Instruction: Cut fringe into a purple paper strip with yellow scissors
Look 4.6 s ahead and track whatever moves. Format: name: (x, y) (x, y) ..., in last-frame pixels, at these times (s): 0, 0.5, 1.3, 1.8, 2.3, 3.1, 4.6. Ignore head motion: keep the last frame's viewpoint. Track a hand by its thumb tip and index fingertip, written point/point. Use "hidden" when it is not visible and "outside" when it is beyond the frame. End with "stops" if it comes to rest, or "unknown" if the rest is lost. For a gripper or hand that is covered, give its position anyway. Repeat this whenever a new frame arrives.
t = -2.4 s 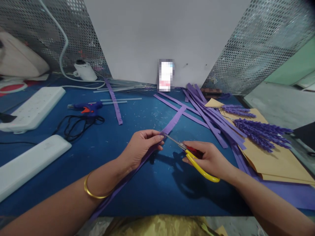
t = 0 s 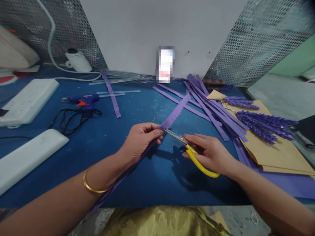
right hand: (183, 154)/(180, 140) (184, 153)/(180, 141) (182, 153)/(179, 142) (183, 156)/(182, 151) (183, 154)/(179, 143) stops

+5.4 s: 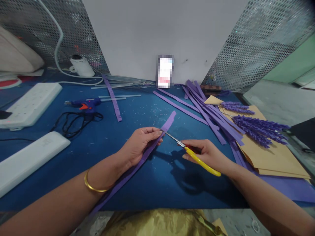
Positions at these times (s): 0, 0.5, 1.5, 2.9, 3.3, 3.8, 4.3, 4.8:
right hand: (181, 157)/(182, 156) (181, 156)/(178, 142) (182, 155)/(179, 145) (181, 156)/(179, 150) (181, 156)/(179, 142) (182, 156)/(179, 145) (181, 156)/(179, 147) (181, 157)/(179, 153)

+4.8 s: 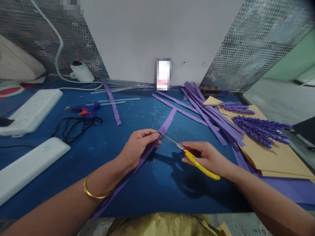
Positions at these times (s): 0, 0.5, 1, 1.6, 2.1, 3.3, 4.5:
right hand: (180, 160)/(178, 156) (180, 158)/(178, 148) (181, 158)/(178, 146) (181, 158)/(178, 147) (181, 158)/(178, 148) (181, 159)/(181, 155) (181, 158)/(179, 143)

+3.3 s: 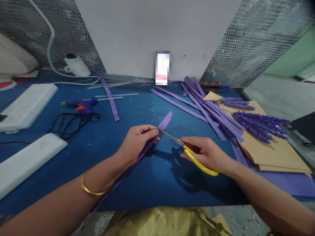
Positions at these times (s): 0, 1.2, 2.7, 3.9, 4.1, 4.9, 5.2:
right hand: (180, 155)/(180, 151) (181, 155)/(178, 139) (180, 156)/(178, 147) (181, 157)/(181, 155) (182, 156)/(182, 156) (180, 156)/(177, 145) (180, 156)/(178, 146)

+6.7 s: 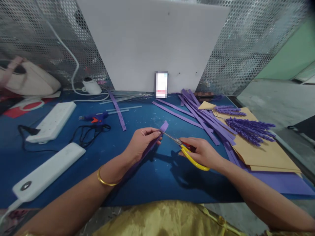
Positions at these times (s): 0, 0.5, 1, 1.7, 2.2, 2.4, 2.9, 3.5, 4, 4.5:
yellow-handled scissors: (185, 148) (181, 137) (176, 147) stops
purple paper strip: (151, 144) (155, 121) (153, 126) stops
left hand: (164, 132)/(163, 134) (159, 121)/(157, 123) (154, 125)/(154, 130) (154, 127)/(154, 132) (154, 127)/(154, 133) stops
right hand: (178, 153)/(178, 148) (175, 142)/(177, 139) (168, 151)/(167, 144) (168, 152)/(168, 152) (169, 151)/(166, 150) (168, 152)/(166, 150) (170, 155)/(167, 143) (169, 154)/(167, 144) (169, 153)/(169, 149) (170, 153)/(169, 148)

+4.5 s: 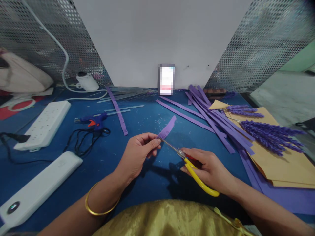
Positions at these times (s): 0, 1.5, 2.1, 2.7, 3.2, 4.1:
right hand: (181, 169)/(178, 160) (180, 170)/(182, 169) (180, 169)/(187, 172) (180, 167)/(180, 164) (180, 168)/(177, 153) (181, 166)/(178, 157)

